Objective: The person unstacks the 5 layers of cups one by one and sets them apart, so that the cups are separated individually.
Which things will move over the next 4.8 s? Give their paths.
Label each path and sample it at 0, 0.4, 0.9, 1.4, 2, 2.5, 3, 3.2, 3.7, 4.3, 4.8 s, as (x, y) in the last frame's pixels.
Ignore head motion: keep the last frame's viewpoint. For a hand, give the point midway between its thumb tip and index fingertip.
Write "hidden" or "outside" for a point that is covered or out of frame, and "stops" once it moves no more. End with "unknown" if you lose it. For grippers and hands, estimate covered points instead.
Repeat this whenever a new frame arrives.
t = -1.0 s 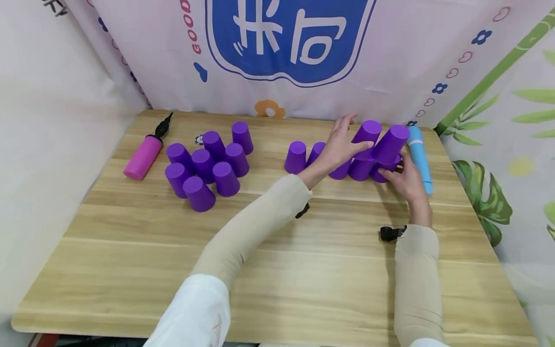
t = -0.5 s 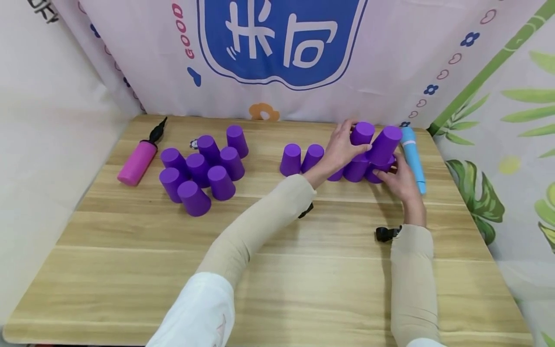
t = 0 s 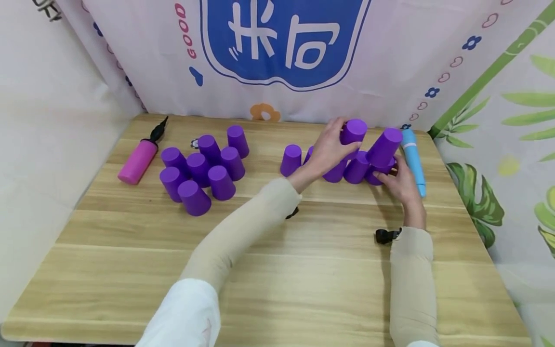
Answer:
purple plastic cup: (353, 136) (280, 132) (171, 172) (154, 200) (162, 203) stops
purple plastic cup: (384, 147) (384, 147) (384, 147) (384, 147) (384, 147) (384, 147) (384, 147) (387, 144) (389, 141) (269, 161) (251, 177)
left hand: (348, 131) (276, 129) (163, 163) (140, 192) (144, 192) (296, 153) (379, 138) (381, 141) (383, 136) (265, 155) (245, 170)

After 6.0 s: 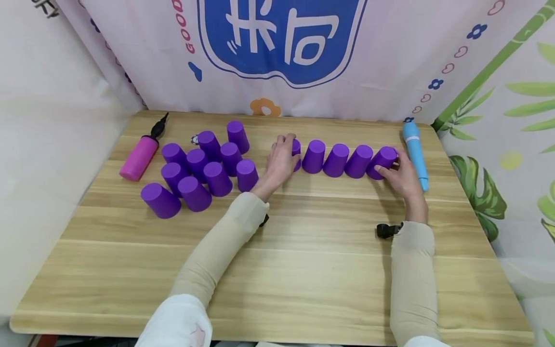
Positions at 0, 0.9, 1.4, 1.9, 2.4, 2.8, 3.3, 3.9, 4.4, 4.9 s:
purple plastic cup: (295, 154) (224, 167) (221, 196) (221, 201) (203, 197) stops
purple plastic cup: (314, 156) (314, 156) (314, 156) (314, 156) (314, 156) (318, 154) (308, 150) (260, 147) (256, 148) (252, 148)
left hand: (290, 145) (226, 158) (218, 186) (215, 191) (292, 157) (313, 144) (302, 143) (252, 135) (248, 139) (324, 143)

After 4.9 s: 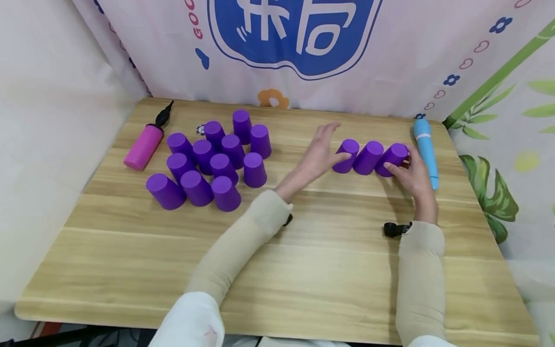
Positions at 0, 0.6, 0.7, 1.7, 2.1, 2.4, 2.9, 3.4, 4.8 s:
purple plastic cup: (346, 155) (348, 153) (348, 153) (255, 186) (253, 190) (253, 191) (247, 190) stops
purple plastic cup: (369, 157) (369, 157) (369, 157) (369, 157) (369, 157) (369, 157) (369, 157) (371, 155) (291, 149)
left hand: (335, 139) (341, 148) (341, 148) (247, 182) (246, 183) (249, 182) (342, 159) (365, 151) (282, 149)

